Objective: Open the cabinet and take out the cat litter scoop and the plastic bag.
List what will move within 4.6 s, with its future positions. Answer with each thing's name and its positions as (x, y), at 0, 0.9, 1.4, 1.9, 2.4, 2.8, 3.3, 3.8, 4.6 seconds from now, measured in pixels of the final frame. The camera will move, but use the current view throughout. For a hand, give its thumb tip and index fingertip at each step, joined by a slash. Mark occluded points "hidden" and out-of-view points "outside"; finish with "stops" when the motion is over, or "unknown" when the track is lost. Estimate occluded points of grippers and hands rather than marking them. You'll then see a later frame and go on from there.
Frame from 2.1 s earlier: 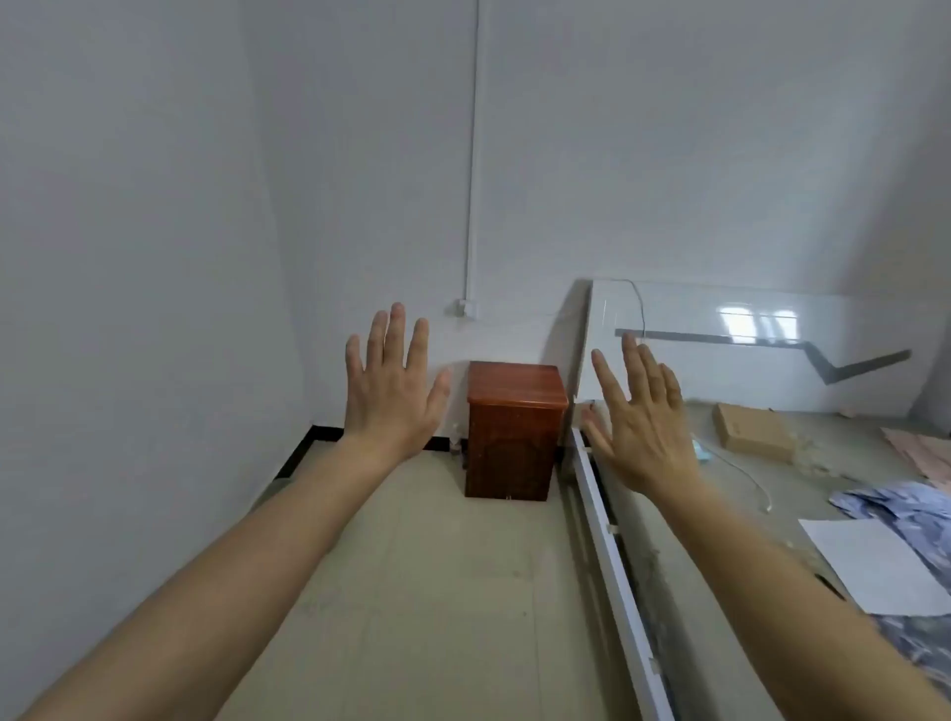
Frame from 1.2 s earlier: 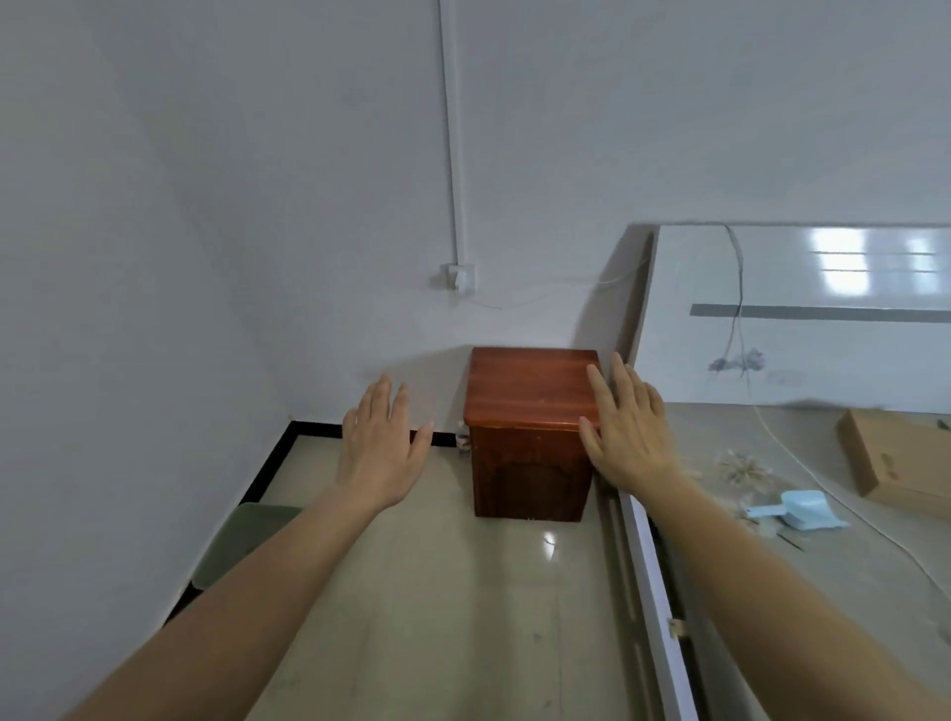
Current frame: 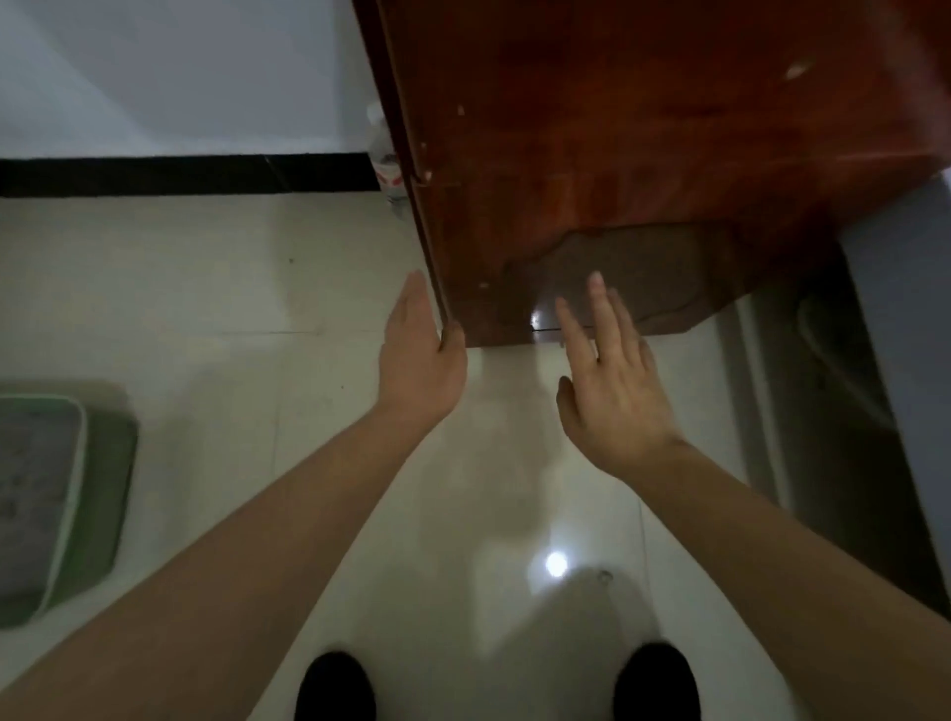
red-brown wooden cabinet door: (624, 260) (619, 227) (619, 310) (799, 361) (902, 328) (908, 310) stops
white slotted litter scoop: hidden hidden hidden (557, 208) (557, 208) (557, 208) (557, 208) (557, 208) (630, 235)
translucent plastic bag with red print: hidden hidden (497, 261) (497, 261) (497, 261) (497, 261) (497, 261) (501, 274) (535, 280)
left hand: (449, 315)/(414, 268) (452, 326)/(468, 317) (522, 402)/(541, 417) (771, 485)/(752, 420) (803, 504)/(822, 435) (558, 389)/(562, 339) (502, 339)/(507, 294) (512, 326)/(518, 288) (563, 313)/(531, 257)
right hand: (571, 380)/(570, 299) (545, 327)/(590, 266) (543, 409)/(574, 394) (906, 528)/outside outside (715, 357)/(720, 311) (603, 330)/(610, 280) (556, 233)/(562, 229) (633, 264)/(635, 250)

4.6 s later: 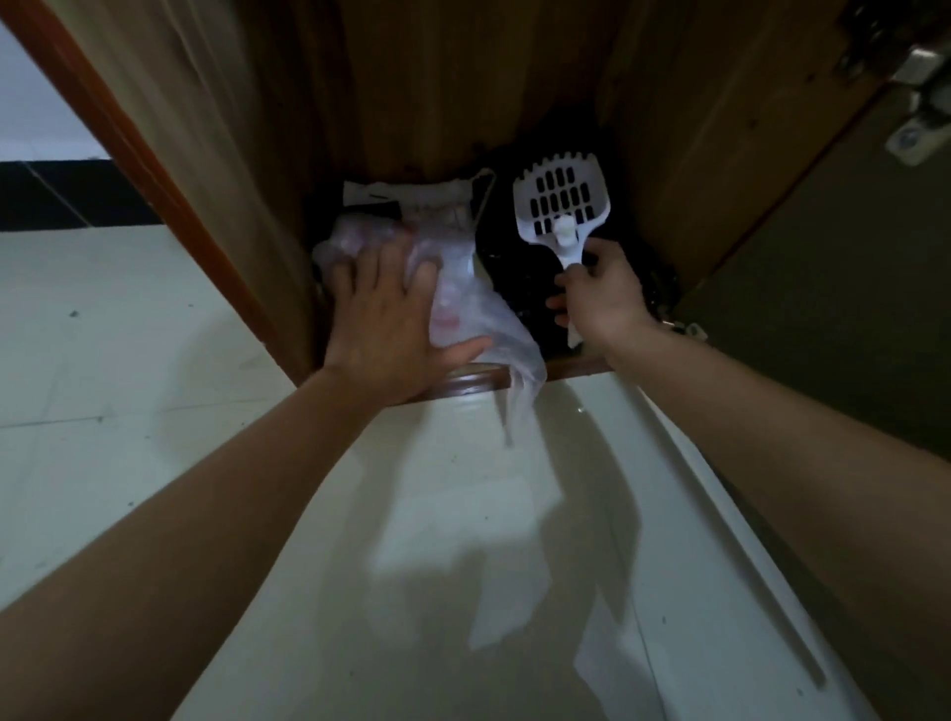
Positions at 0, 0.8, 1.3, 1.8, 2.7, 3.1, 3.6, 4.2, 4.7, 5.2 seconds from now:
red-brown wooden cabinet door: (847, 312) (847, 312) (847, 312) (847, 312) (806, 377) (592, 331) (575, 257) (609, 259) (591, 238) (568, 189)
white slotted litter scoop: (563, 220) (555, 250) (484, 546) (522, 625) (443, 634) (443, 634) (443, 634) (425, 575) (252, 622) (265, 610)
translucent plastic bag with red print: (438, 297) (433, 337) (399, 592) (328, 607) outside outside stops
left hand: (482, 336)/(426, 263) (414, 376)/(394, 351) (357, 658)/(343, 630) outside/(416, 607) outside (604, 671)/outside (256, 424)/(345, 457) (346, 564)/(250, 640) (279, 444)/(208, 515) (258, 300)/(194, 318)
right hand: (573, 263)/(573, 248) (573, 308)/(593, 283) (525, 597)/(549, 582) (590, 690)/(595, 601) unknown

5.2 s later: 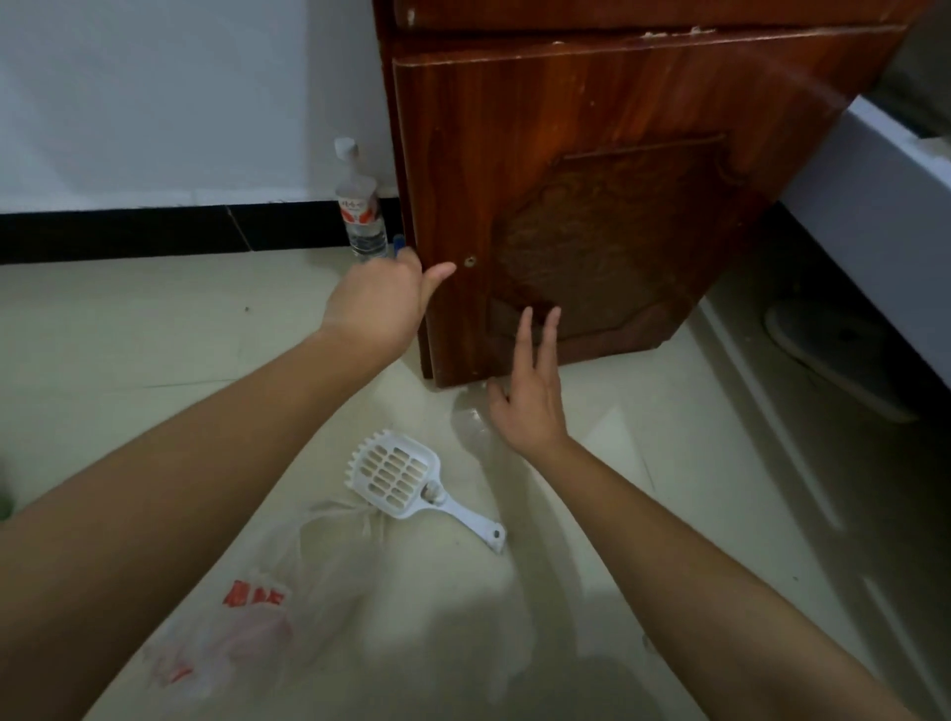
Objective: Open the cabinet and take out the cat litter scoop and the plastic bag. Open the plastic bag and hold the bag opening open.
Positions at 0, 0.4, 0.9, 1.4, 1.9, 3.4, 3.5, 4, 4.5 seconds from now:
red-brown wooden cabinet door: (602, 216) (593, 211) (534, 291) (534, 291) (534, 291) hidden hidden hidden hidden
white slotted litter scoop: (410, 483) (410, 483) (383, 490) (279, 489) (249, 488) outside outside outside hidden
translucent plastic bag with red print: (267, 607) (267, 607) (267, 607) (267, 607) (261, 695) hidden outside outside outside
left hand: (453, 263)/(404, 279) (421, 263)/(397, 278) (210, 591)/(118, 588) (159, 605)/(101, 617) (266, 645)/(213, 598) unknown
right hand: (495, 379)/(532, 312) (473, 377)/(508, 327) (377, 526)/(411, 440) (267, 526)/(343, 449) (274, 509)/(313, 441) outside outside outside outside

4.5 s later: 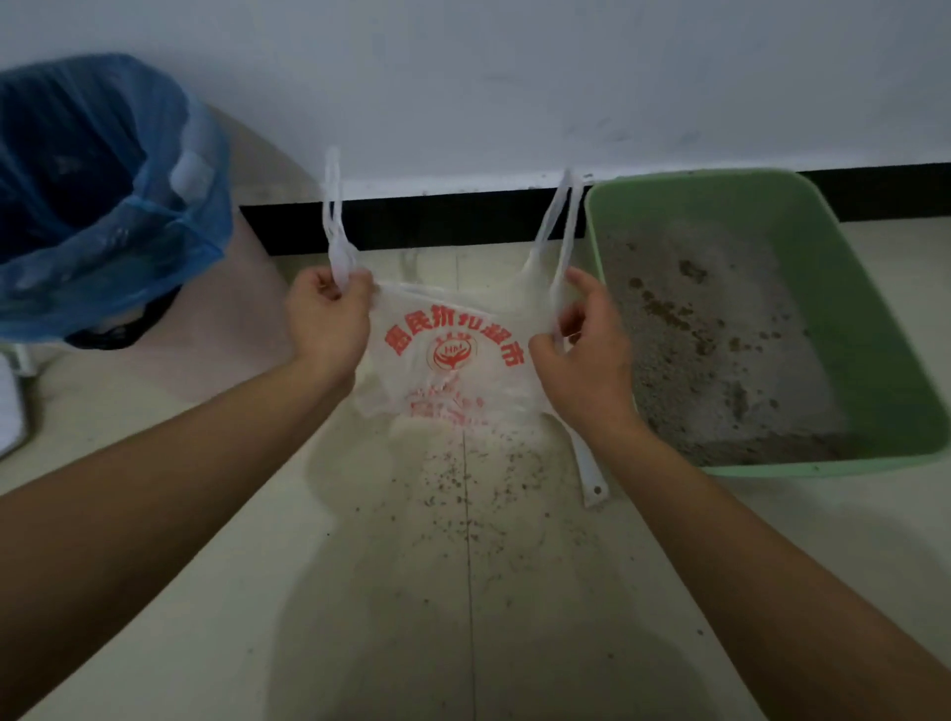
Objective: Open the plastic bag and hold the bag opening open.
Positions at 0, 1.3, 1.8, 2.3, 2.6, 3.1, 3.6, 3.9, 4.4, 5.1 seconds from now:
translucent plastic bag with red print: (450, 352) (440, 336) (455, 330) (460, 353) (460, 341) (445, 358) (454, 368) (467, 359) (468, 417) (466, 423)
left hand: (362, 266)/(354, 278) (439, 306)/(421, 325) (385, 365)/(388, 370) (456, 392)/(461, 384) (405, 328)/(443, 286) (405, 331)/(385, 308) (431, 359)/(418, 314) (414, 380)/(448, 347) (437, 463)/(442, 356) (435, 413)/(444, 375)
right hand: (541, 333)/(570, 269) (480, 345)/(478, 359) (551, 283)/(549, 314) (528, 288)/(527, 320) (525, 308)/(537, 290) (492, 355)/(523, 349) (503, 385)/(479, 359) (521, 368)/(514, 349) (517, 467)/(497, 351) (507, 372)/(496, 348)

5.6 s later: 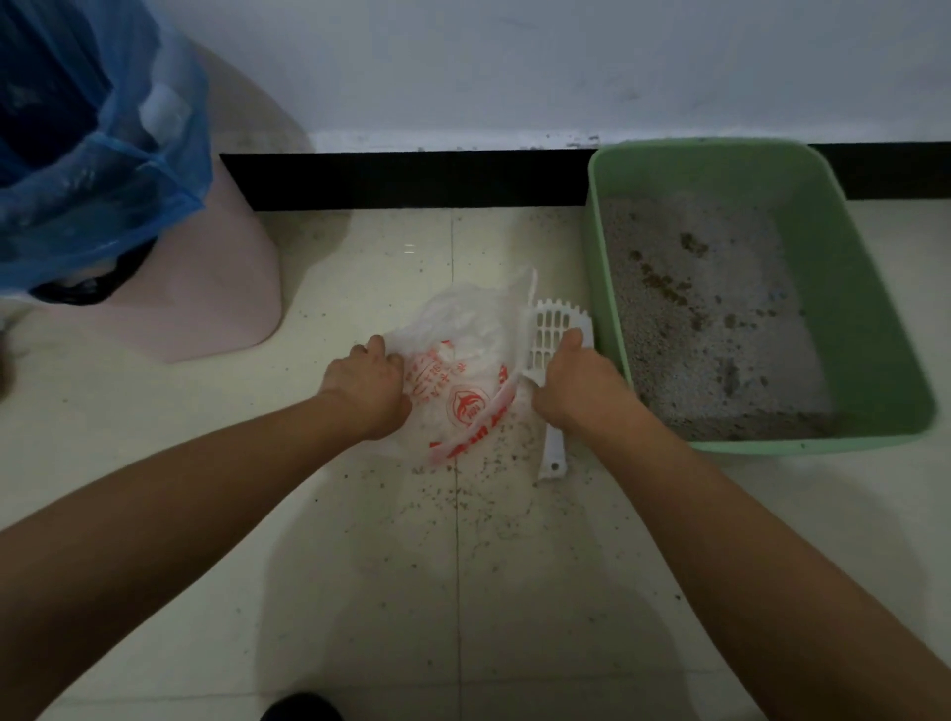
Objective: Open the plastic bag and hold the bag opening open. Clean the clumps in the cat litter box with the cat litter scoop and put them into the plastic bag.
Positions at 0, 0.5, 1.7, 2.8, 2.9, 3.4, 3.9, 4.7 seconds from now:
white slotted litter scoop: (557, 349) (561, 233) (836, 369) (709, 354) (712, 353) (749, 308) (756, 305) (774, 306)
translucent plastic bag with red print: (453, 379) (436, 370) (485, 357) stops
bunch of large gray litter clumps: hidden hidden hidden hidden hidden (699, 314) (696, 310) (735, 288)
left hand: (412, 390)/(392, 358) (404, 364)/(382, 340) (621, 327)/(594, 268) (620, 310)/(589, 287) (615, 310)/(589, 290) (607, 313)/(592, 307) stops
right hand: (545, 386)/(576, 333) (562, 280)/(607, 224) (853, 370)/(905, 380) (699, 363)/(733, 391) (710, 364)/(741, 391) (760, 348)/(787, 377) (764, 345)/(786, 376) (784, 350)/(820, 387)

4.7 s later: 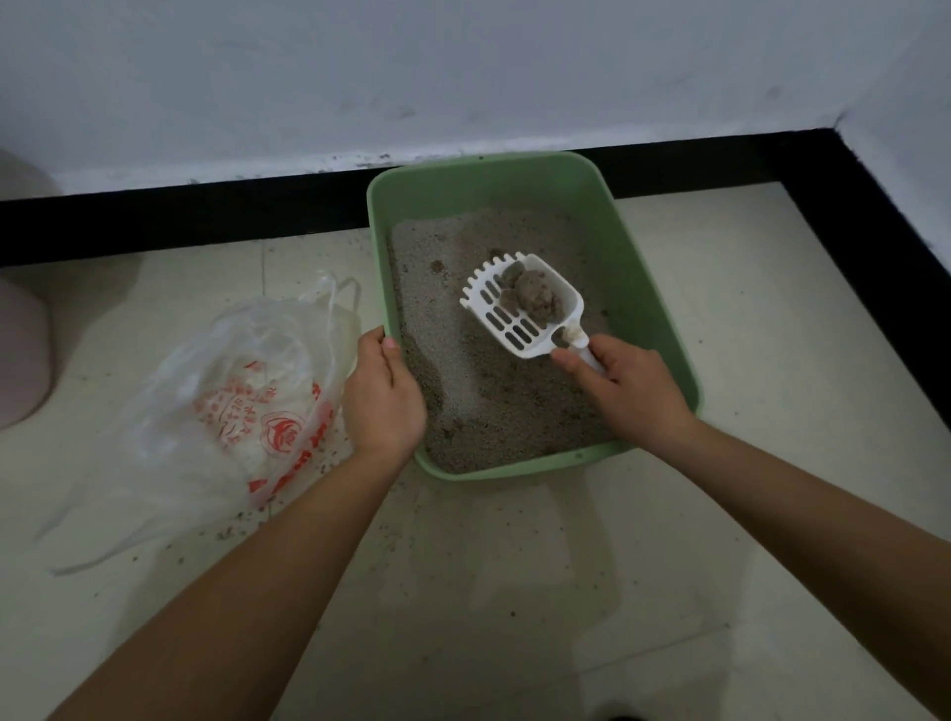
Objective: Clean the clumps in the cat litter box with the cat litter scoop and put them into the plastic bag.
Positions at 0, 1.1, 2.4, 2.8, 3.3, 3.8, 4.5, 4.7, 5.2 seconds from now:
white slotted litter scoop: (532, 312) (477, 287) (503, 247) (600, 341) (560, 342) (530, 296) (535, 286) stops
translucent plastic bag with red print: (245, 413) (248, 410) (299, 407) (274, 388) stops
bunch of large gray litter clumps: (532, 293) (464, 287) (286, 407) stops
bunch of small gray litter clumps: hidden hidden hidden hidden (538, 328) (517, 283) (526, 278) (525, 289) (536, 280)
left hand: (384, 336)/(387, 330) (223, 387)/(164, 341) (254, 332)/(214, 305) (421, 300)/(379, 279) (399, 328)/(377, 273) (395, 324)/(368, 272) (391, 311)/(367, 277) stops
right hand: (559, 351)/(597, 383) (502, 327)/(537, 361) (530, 278)/(535, 273) (632, 340)/(662, 346) (570, 336)/(613, 377) (551, 328)/(583, 362) (566, 322)/(596, 355) (564, 330)/(597, 362) (565, 330)/(602, 363)

